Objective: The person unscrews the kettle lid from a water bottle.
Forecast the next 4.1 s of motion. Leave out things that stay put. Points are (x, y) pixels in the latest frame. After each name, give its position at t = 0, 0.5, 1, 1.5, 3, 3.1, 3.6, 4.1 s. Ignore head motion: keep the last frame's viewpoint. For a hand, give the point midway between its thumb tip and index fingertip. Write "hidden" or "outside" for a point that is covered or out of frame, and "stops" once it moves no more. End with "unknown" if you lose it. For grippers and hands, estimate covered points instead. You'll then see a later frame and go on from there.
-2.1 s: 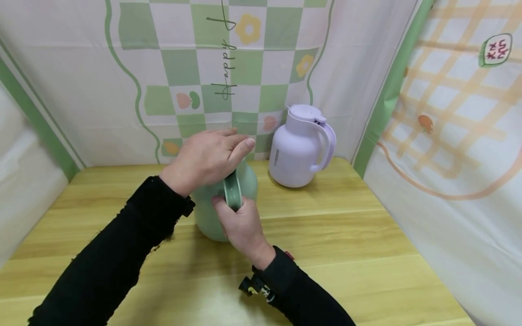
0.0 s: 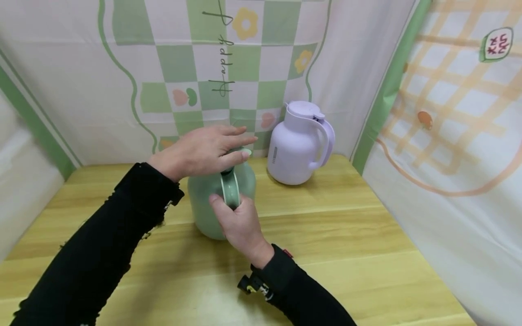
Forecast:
left hand: (264, 148) (263, 143) (260, 138) (256, 137) stops

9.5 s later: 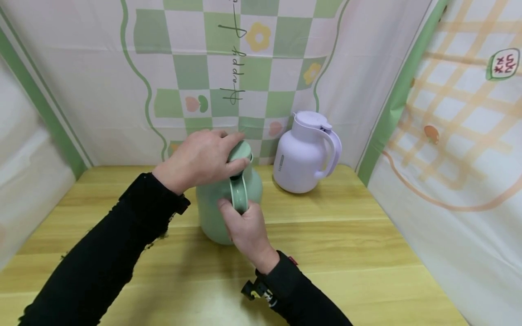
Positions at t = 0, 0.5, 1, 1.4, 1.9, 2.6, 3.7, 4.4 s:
green thermos kettle: (228, 195) (229, 194) (229, 194) (229, 193) (229, 193) (229, 194) (228, 193) (216, 183)
green and white kettle lid: (230, 149) (229, 146) (227, 143) (220, 136) (205, 137) (171, 153) (164, 183) (153, 182)
left hand: (255, 148) (254, 141) (248, 129) (235, 118) (210, 122) (176, 135) (170, 171) (157, 171)

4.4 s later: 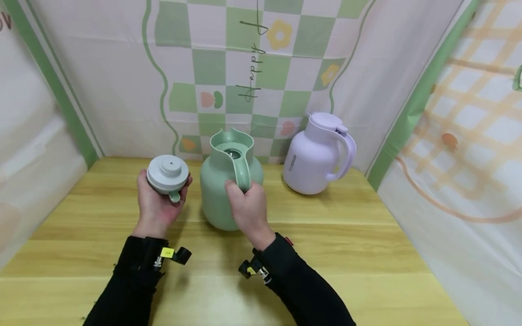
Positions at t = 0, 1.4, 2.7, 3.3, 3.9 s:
green thermos kettle: (232, 180) (204, 163) (199, 154) stops
green and white kettle lid: (167, 176) (153, 176) (153, 178) (153, 174) (150, 175)
left hand: (171, 165) (157, 168) (154, 174) (166, 171) (162, 179)
right hand: (247, 192) (221, 169) (214, 159) stops

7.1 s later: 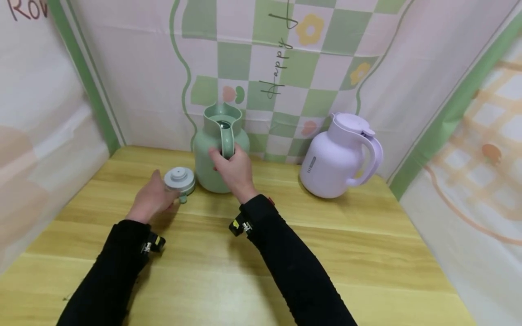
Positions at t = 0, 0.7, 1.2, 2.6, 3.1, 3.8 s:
left hand: (178, 181) (214, 164) (240, 194) unknown
right hand: (225, 153) (248, 155) (268, 184) unknown

